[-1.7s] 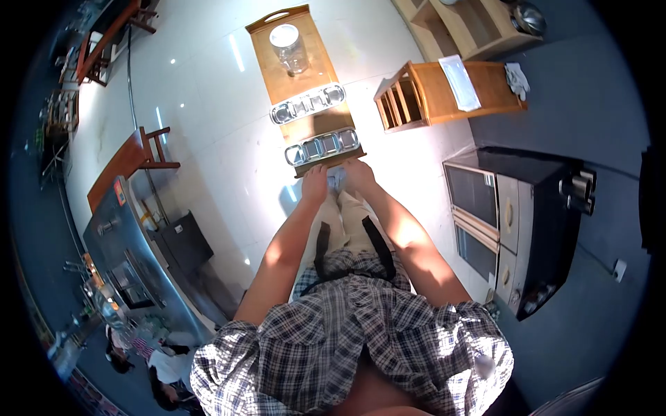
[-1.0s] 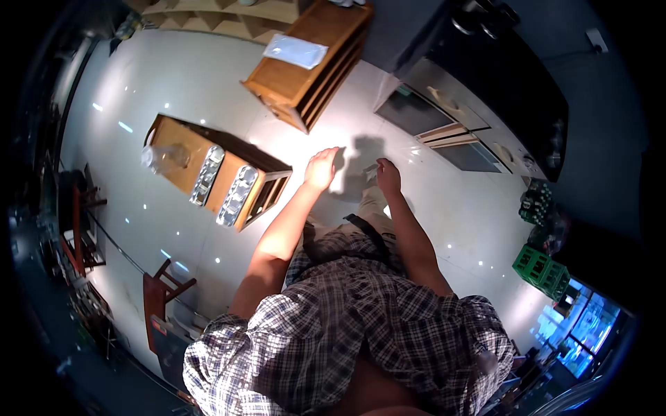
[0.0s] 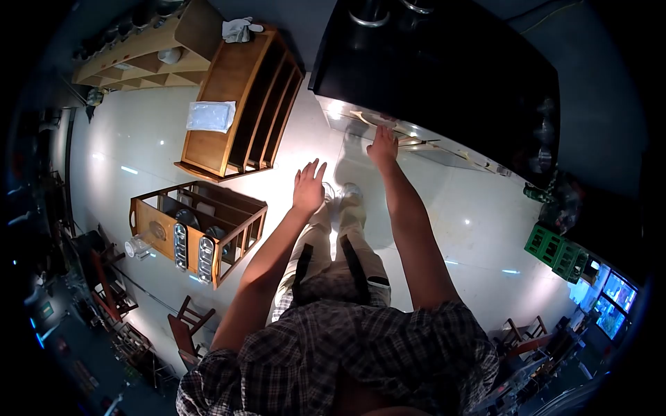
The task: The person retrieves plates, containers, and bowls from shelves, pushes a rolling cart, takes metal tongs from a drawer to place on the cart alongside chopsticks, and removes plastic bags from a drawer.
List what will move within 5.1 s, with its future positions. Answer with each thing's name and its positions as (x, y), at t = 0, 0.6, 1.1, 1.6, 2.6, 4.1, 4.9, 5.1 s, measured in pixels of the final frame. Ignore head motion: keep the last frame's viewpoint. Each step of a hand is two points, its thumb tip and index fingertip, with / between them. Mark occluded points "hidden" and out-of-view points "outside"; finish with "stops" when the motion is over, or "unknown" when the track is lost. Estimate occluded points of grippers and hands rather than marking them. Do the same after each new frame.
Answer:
metal drawer with cream handle: (375, 120) (374, 145) (366, 171) (359, 195) stops
metal tongs: hidden hidden (369, 173) (369, 173) (369, 173) (318, 178) (300, 188) (302, 182)
metal tongs: hidden hidden (384, 185) (384, 185) (384, 185) (384, 185) (384, 185) (366, 181)
left hand: (319, 186)/(324, 163) (340, 159)/(349, 135) (327, 179)/(340, 166) (324, 191)/(332, 190) (325, 191)/(321, 177) (324, 188)/(325, 179) (300, 183)/(302, 179) (303, 181)/(306, 162)
right hand: (370, 144)/(380, 124) (378, 160)/(388, 143) (379, 184)/(383, 174) (374, 203)/(375, 202) (377, 180)/(379, 179) (349, 192)/(350, 179) (373, 187)/(378, 184) (380, 187)/(385, 179)

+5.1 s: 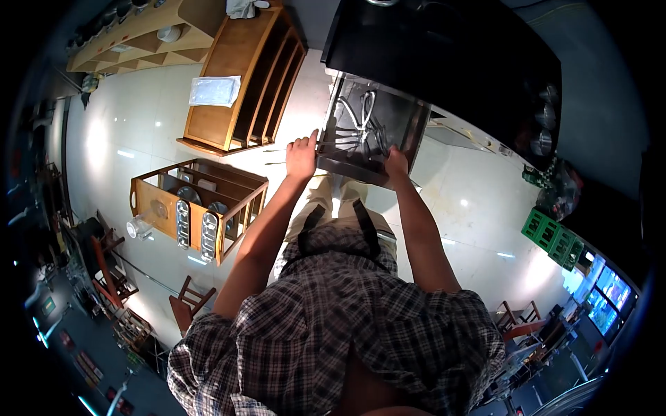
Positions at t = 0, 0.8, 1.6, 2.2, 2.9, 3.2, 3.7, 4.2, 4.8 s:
metal drawer with cream handle: (358, 168) (358, 168) (358, 168) (358, 168) (360, 170) (358, 165) (370, 119) (380, 109) (365, 97)
metal tongs: (309, 152) (341, 148) (341, 158) (339, 156) (325, 149) (315, 148) (306, 146) (309, 151) (303, 152)
metal tongs: (381, 142) (393, 211) (367, 226) (368, 216) (345, 184) (323, 174) (299, 168) (299, 164) (276, 163)
left hand: (311, 150)/(314, 132) (347, 155)/(356, 145) (340, 160)/(349, 146) (341, 161)/(345, 148) (321, 146)/(324, 142) (311, 145)/(312, 141) (301, 147)/(302, 142) (303, 147)/(303, 142) (295, 146)/(295, 141)
right hand: (384, 159)/(389, 152) (391, 172)/(394, 163) (382, 172)/(384, 160) (384, 168)/(386, 158) (369, 180)/(375, 162) (369, 177)/(367, 168) (386, 125)/(389, 116) (413, 127)/(388, 117) (404, 103)/(387, 96)

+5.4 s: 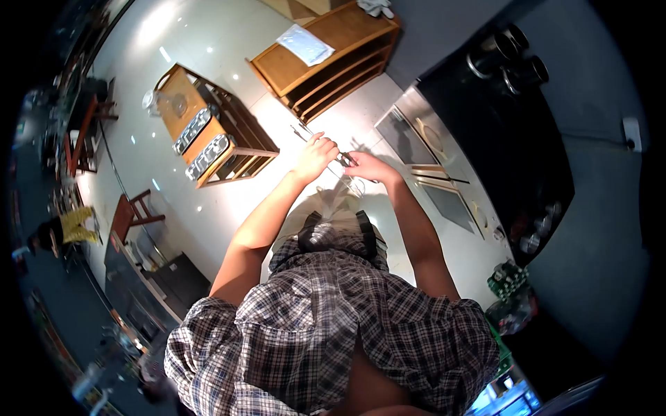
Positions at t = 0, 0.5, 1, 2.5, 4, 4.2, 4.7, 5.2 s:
metal tongs: (329, 157) (294, 166) (269, 164) (262, 137) (286, 148) stops
metal tongs: (337, 155) (299, 166) (278, 159) (280, 154) (296, 152) stops
left hand: (330, 156)/(334, 152) (289, 165)/(292, 157) (276, 177)/(269, 164) (257, 150)/(254, 150) (281, 164)/(282, 158) (277, 173)/(282, 167) (277, 172)/(287, 158) (279, 175)/(284, 160)
right hand: (343, 172)/(347, 168) (304, 178)/(302, 174) (283, 175)/(284, 166) (278, 165)/(288, 164) (291, 171)/(302, 166) (287, 177)/(294, 167) (285, 173)/(297, 164) (284, 170)/(292, 162)

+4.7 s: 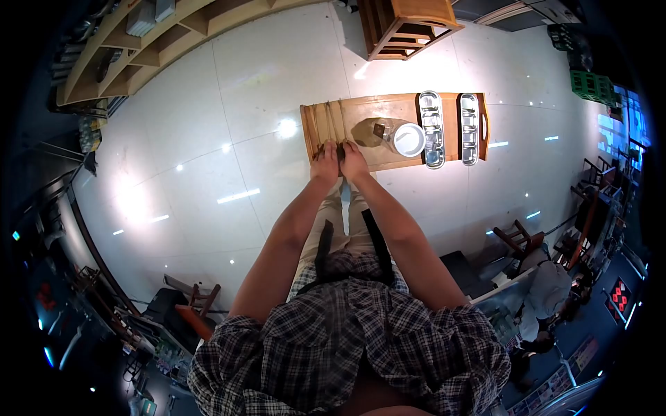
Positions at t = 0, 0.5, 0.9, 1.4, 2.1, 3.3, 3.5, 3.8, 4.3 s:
metal tongs: (326, 135) (324, 136) (329, 131) (317, 131) (318, 137) (315, 135) (316, 135) (317, 135) (318, 147)
metal tongs: (339, 135) (337, 136) (341, 136) (335, 133) (340, 135) (334, 136) (332, 136) (333, 137) (334, 150)
left hand: (335, 165)/(332, 143) (339, 167)/(331, 147) (339, 153)/(333, 142) (318, 144)/(319, 141) (327, 148)/(319, 143) (326, 151)/(310, 134) (326, 151)/(312, 134) (334, 153)/(315, 134) (319, 156)/(323, 145)
right hand: (342, 159)/(345, 141) (340, 159)/(340, 144) (340, 149)/(345, 145) (330, 149)/(336, 147) (340, 153)/(355, 135) (337, 151)/(338, 134) (337, 153)/(339, 135) (338, 152)/(343, 135) (368, 164)/(368, 159)

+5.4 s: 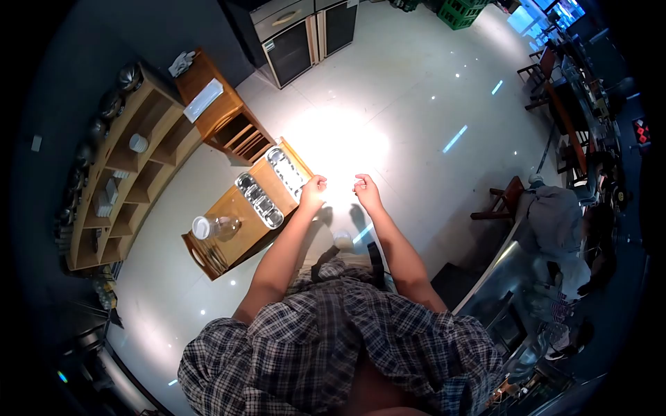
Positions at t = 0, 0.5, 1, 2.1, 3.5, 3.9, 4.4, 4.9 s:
metal drawer with cream handle: hidden outside outside outside (365, 2) stops
left hand: (323, 183)/(325, 181) (340, 118)/(341, 117) (376, 50)/(376, 51) (332, 4)/outside (355, 11)/(354, 12) (353, 13)/(351, 15) (349, 11)/(347, 8) (351, 12)/(350, 9)
right hand: (356, 187)/(355, 177) (382, 121)/(379, 112) (403, 63)/(404, 60) outside (369, 6)/(370, 6) (363, 8)/(364, 7) (355, 12)/(348, 9) (354, 9)/(351, 7)

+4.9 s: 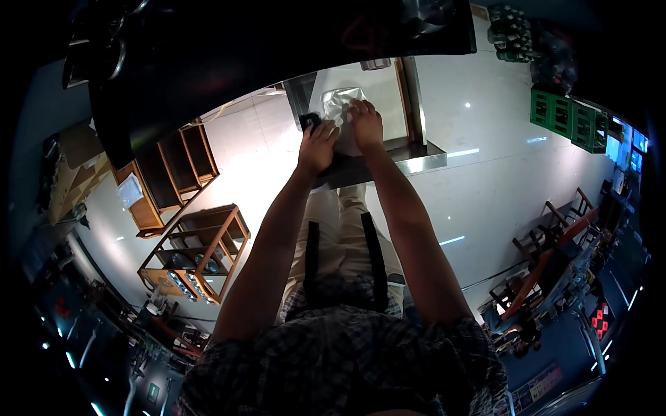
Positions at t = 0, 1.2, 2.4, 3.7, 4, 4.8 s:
metal drawer with cream handle: (366, 168) (366, 168) (366, 168) (366, 168) (366, 168) (358, 107)
clear plastic bag: (344, 111) (361, 106) (359, 107) (369, 110) (399, 116) (364, 148)
left hand: (330, 146)/(337, 129) (330, 149)/(336, 129) (329, 150)/(336, 132) (329, 148)/(336, 135) (333, 148)/(336, 130) (339, 131)/(344, 112)
right hand: (354, 119)/(351, 108) (354, 118)/(351, 109) (375, 115)/(379, 111) (388, 123)/(398, 115) (421, 132)/(430, 120) (375, 145)/(380, 131)

